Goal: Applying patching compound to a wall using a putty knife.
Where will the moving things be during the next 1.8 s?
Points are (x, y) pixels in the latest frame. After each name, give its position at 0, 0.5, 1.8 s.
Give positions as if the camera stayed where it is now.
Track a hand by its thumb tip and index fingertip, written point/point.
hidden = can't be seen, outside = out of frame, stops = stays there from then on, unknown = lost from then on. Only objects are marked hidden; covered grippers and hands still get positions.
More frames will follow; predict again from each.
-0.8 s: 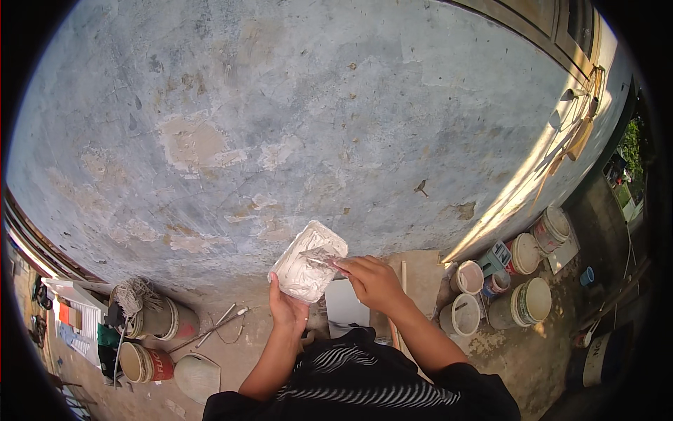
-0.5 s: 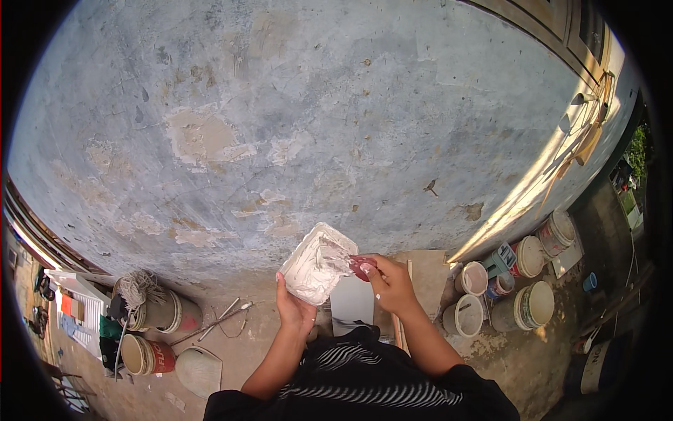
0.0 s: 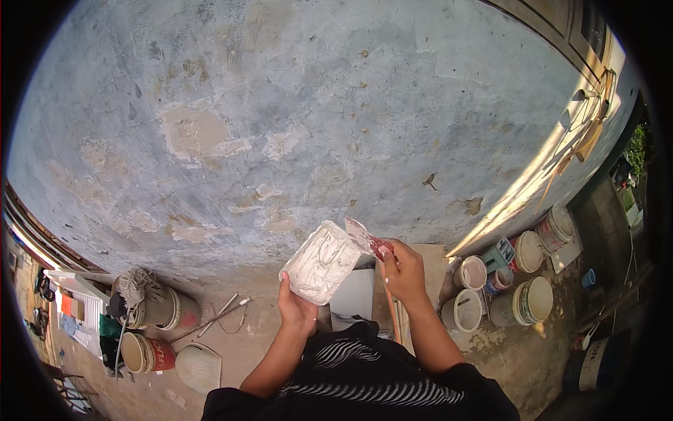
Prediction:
red putty knife: (367, 240) (344, 268) (368, 244)
right hand: (384, 251)/(379, 244) (359, 271)/(353, 268) (389, 246)/(382, 239)

